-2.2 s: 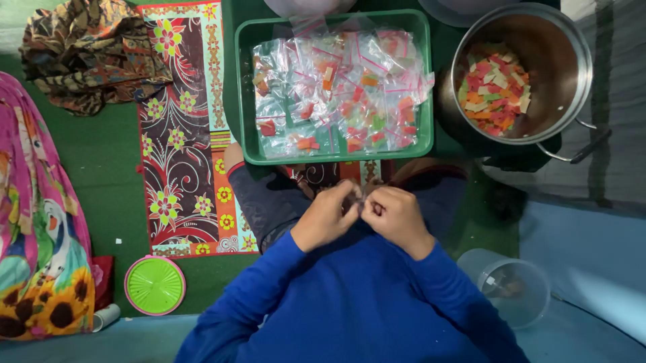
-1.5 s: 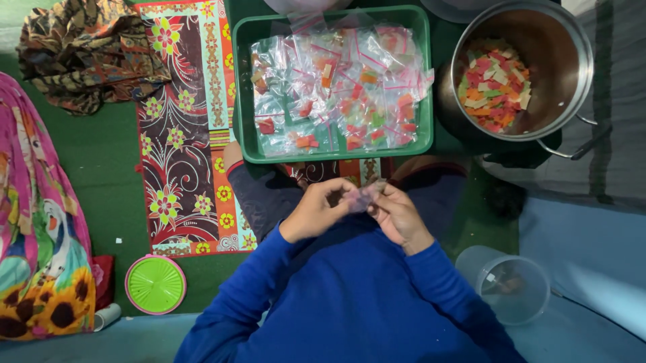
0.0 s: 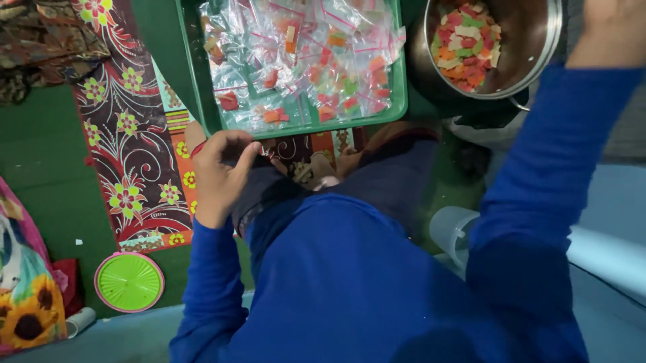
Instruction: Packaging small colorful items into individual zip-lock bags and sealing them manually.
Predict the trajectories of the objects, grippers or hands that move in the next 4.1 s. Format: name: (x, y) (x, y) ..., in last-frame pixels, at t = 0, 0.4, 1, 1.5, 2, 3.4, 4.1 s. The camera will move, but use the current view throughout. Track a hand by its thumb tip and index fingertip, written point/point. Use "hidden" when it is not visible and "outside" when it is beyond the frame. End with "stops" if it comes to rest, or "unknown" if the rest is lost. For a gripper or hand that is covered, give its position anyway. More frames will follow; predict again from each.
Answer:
zip-lock bag with red pieces: (231, 100) (231, 100) (230, 104) (268, 136) (321, 181) (327, 180) (520, 43)
left hand: (255, 142)/(249, 141) (247, 135)/(238, 132) (228, 98)/(230, 96) (293, 148)/(269, 131) (317, 177)/(317, 174) (324, 182)/(323, 175) (255, 111)/(249, 97)

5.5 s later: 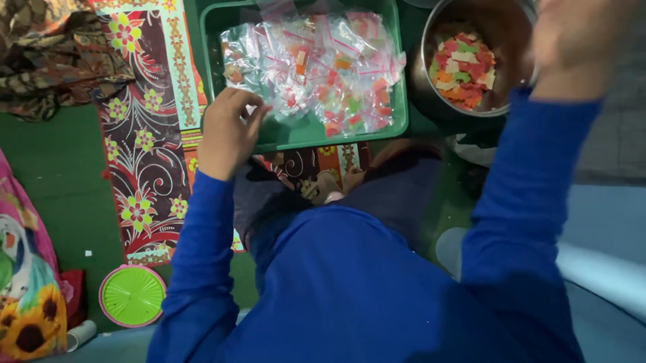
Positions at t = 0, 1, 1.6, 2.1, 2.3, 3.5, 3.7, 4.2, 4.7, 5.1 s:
zip-lock bag with orange and red pieces: (254, 111) (337, 184) (333, 186) (335, 185) (338, 192) hidden hidden hidden hidden hidden
zip-lock bag with a red piece: (290, 100) (290, 100) (290, 100) (290, 100) (290, 100) (290, 100) (282, 100) (298, 139) (337, 159) (336, 168)
left hand: (269, 107)/(265, 104) (330, 188)/(332, 185) (336, 197)/(330, 196) (329, 191)/(328, 180) (334, 195)/(331, 185) (287, 100)/(278, 103) (278, 99)/(272, 103) (292, 131)/(284, 132) (327, 173)/(322, 168) (327, 173)/(324, 169)

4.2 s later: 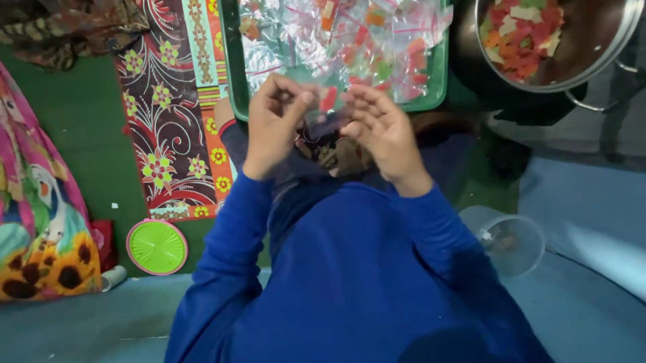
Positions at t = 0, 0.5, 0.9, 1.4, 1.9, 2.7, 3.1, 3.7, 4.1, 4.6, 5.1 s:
zip-lock bag with a red piece: (324, 107) (365, 132) (362, 141) (358, 152) (356, 158) (353, 163) (365, 164) (564, 33) outside hidden hidden
small clear zip-lock bag with reddish pieces: (266, 61) (266, 61) (266, 61) (266, 61) (266, 61) (266, 61) (266, 61) (266, 61) (274, 72) (254, 71) (318, 160)
left hand: (315, 94)/(306, 95) (351, 144)/(345, 137) (351, 143)/(348, 139) (362, 165)/(359, 162) (359, 170)/(357, 164) (350, 168)/(345, 162) (354, 169)/(352, 158) (279, 97)/(269, 84) (273, 77)/(269, 80) (272, 76)/(271, 76) (339, 137)/(343, 135)
right hand: (346, 125)/(355, 88) (376, 124)/(378, 116) (377, 134)/(383, 123) (358, 163)/(364, 163) (358, 165)/(362, 154) (360, 166)/(365, 173) (376, 160)/(372, 152) (614, 31)/(610, 24) outside (407, 140)/(412, 130) (353, 157)/(353, 149)

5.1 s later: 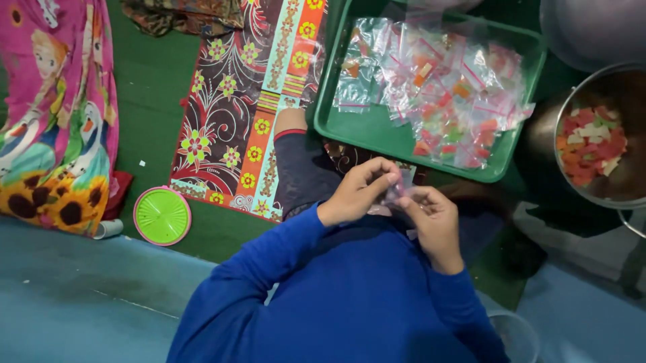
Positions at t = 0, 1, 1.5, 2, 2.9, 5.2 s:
small clear zip-lock bag with reddish pieces: (398, 189) (410, 190) (405, 216) (404, 203) (411, 188) hidden
left hand: (397, 177)/(401, 177) (398, 192)/(395, 177) (401, 222)/(400, 218) (405, 209)/(398, 211) (399, 199)/(398, 192) (389, 175)/(386, 168)
right hand: (400, 199)/(403, 192) (424, 190)/(428, 190) (397, 221)/(407, 214) (409, 210)/(407, 213) (416, 205)/(426, 194) unknown

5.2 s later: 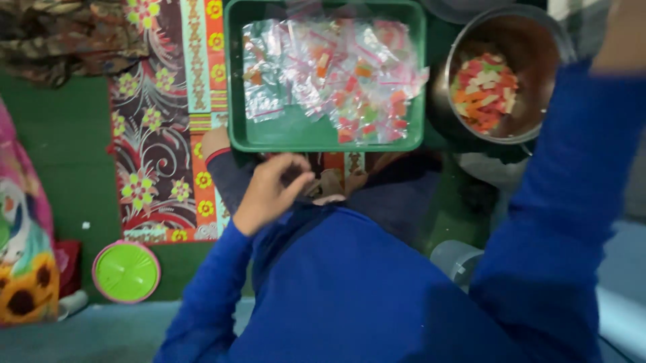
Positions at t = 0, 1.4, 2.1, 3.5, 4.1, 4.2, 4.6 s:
zip-lock bag with orange and cream pieces: (323, 65) (330, 181) (349, 183) (550, 85) (555, 46) hidden hidden
zip-lock bag with an orange piece: (261, 95) (261, 95) (261, 95) (261, 95) (261, 89) (264, 92) (290, 122)
left hand: (314, 175)/(308, 169) (330, 190)/(324, 163) (352, 203)/(347, 201) (277, 118)/(268, 94) (269, 109)/(264, 116) (265, 103)/(265, 104) (296, 135)/(291, 119)

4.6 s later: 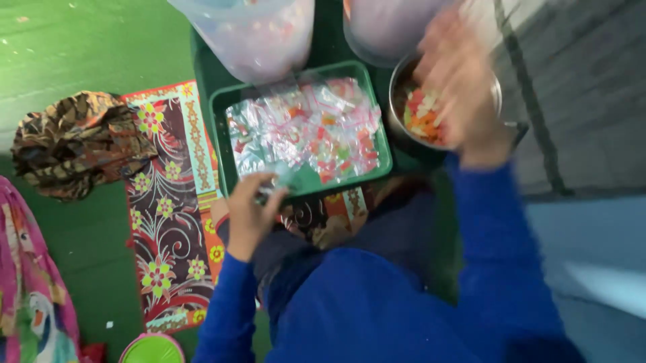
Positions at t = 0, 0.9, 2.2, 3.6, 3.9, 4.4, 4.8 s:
zip-lock bag with an orange piece: (277, 179) (347, 209) (345, 237) hidden hidden hidden hidden
left hand: (282, 189)/(275, 176) (342, 225)/(338, 222) (336, 234)/(339, 227) (300, 241)/(298, 239) (281, 188)/(276, 181) (282, 149)/(282, 144) (280, 142)/(278, 142)
right hand: (385, 140)/(399, 99) (354, 210)/(363, 206) (353, 224)/(348, 214) (499, 57)/(495, 59) unknown

